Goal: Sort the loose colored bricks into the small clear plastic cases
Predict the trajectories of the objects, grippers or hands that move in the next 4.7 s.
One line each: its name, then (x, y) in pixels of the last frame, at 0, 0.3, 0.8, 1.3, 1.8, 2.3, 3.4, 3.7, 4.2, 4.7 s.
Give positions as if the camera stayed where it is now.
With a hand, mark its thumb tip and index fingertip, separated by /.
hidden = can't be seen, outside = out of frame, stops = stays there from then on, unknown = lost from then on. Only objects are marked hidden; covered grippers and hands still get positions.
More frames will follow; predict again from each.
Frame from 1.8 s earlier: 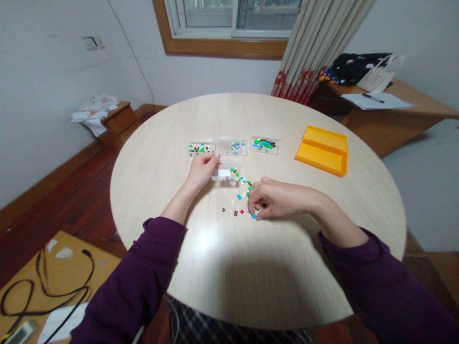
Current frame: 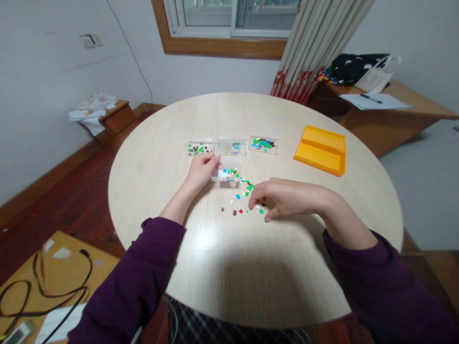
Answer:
clear plastic case with white label: (226, 174) (225, 174) (225, 174) (227, 174) (231, 179) (224, 170) (225, 172) (227, 174) (229, 178) (218, 163)
blue square brick: (225, 171) (225, 171) (225, 172) (225, 173) (230, 176) (222, 166) (224, 170) (226, 172) (229, 176) (215, 159)
green square brick: (261, 211) (261, 210) (257, 207) (252, 199) (238, 180) hidden hidden hidden hidden hidden
red square brick: (241, 211) (241, 211) (241, 211) (241, 211) (241, 211) (241, 211) (241, 211) (238, 195) (230, 182) (218, 167)
left hand: (222, 153)/(217, 167) (222, 153)/(217, 167) (223, 152)/(217, 167) (223, 154)/(218, 169) (229, 160)/(224, 173) (214, 152)/(212, 166) (219, 152)/(215, 167) (223, 154)/(219, 169) (229, 158)/(222, 173) (206, 145)/(205, 160)
right hand: (267, 218)/(251, 212) (265, 211)/(257, 215) (262, 208)/(255, 211) (256, 202)/(249, 204) (245, 177)/(240, 176) (270, 206)/(268, 209) (245, 212)/(238, 215) (241, 196)/(238, 200) (241, 178)/(235, 179) (238, 196)/(235, 196)

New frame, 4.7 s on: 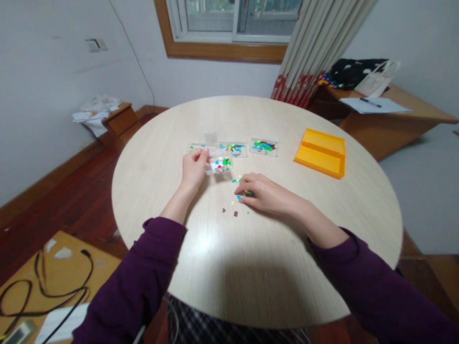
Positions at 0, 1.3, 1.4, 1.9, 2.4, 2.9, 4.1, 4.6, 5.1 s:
right hand: (239, 197)/(236, 198) (266, 152)/(258, 152) (263, 162)/(255, 161) (256, 176)/(250, 180) (257, 179)/(250, 182) stops

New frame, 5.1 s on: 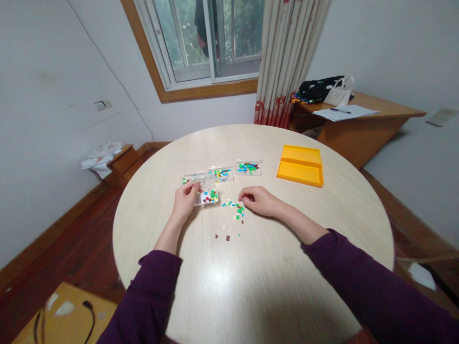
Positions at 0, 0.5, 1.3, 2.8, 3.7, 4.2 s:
clear plastic case with white label: (207, 197) (207, 197) (207, 196) (180, 185) (187, 186) (199, 189)
left hand: (199, 184)/(201, 192) (201, 183)/(203, 192) (201, 182)/(202, 190) (164, 180)/(168, 187) (171, 178)/(174, 185) (190, 177)/(193, 183)

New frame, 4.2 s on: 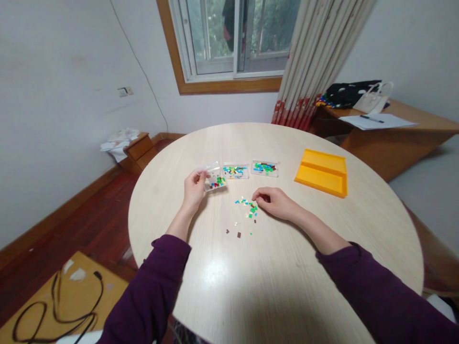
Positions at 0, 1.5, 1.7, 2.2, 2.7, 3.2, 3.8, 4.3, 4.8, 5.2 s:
right hand: (258, 201)/(253, 204) (258, 200)/(253, 203) (257, 199)/(251, 202) (256, 201)/(246, 203) (254, 201)/(245, 204) (253, 204)/(242, 208) (258, 203)/(247, 207) (260, 195)/(247, 197) (261, 197)/(247, 197) (255, 202)/(239, 199)

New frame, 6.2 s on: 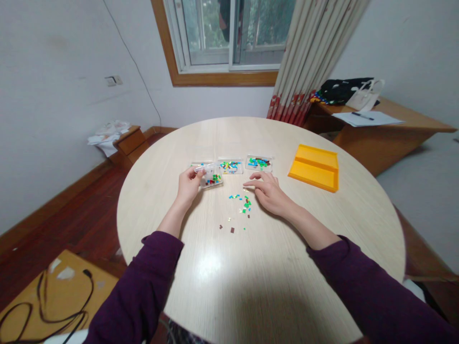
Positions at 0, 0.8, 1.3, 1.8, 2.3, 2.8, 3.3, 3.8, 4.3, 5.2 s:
clear plastic case with white label: (210, 180) (210, 179) (205, 176) (187, 171) (179, 170) (180, 168) (199, 173) stops
left hand: (207, 168)/(205, 173) (206, 168)/(205, 172) (200, 165)/(200, 170) (175, 162)/(175, 164) (167, 166)/(169, 166) (167, 163)/(170, 167) (189, 163)/(190, 169) stops
right hand: (256, 189)/(242, 187) (249, 192)/(240, 194) (247, 194)/(241, 193) (247, 189)/(244, 192) (203, 157)/(197, 159) (239, 170)/(234, 173) (242, 191)/(238, 194) (239, 187)/(237, 191) (238, 187)/(234, 190) (237, 164)/(230, 161)

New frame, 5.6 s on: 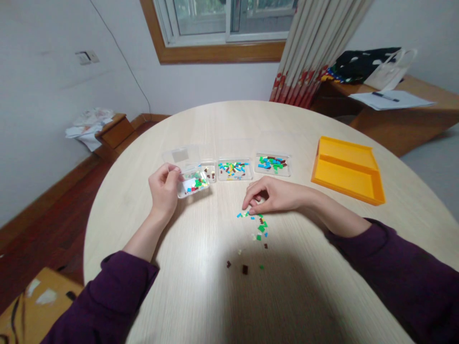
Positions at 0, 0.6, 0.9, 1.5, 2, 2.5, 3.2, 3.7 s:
small light blue brick: (252, 218) (252, 218) (252, 218) (246, 196) (250, 162) hidden hidden hidden
small green brick: (260, 215) (260, 215) (260, 215) (260, 215) (260, 215) (260, 215) (256, 207) (252, 201)
right hand: (248, 213)/(244, 213) (244, 168)/(241, 171) (246, 183)/(245, 185) (244, 196)/(248, 199) (245, 165)/(249, 169) (249, 180)/(249, 183) (260, 206)/(263, 210) (251, 199)/(258, 203)

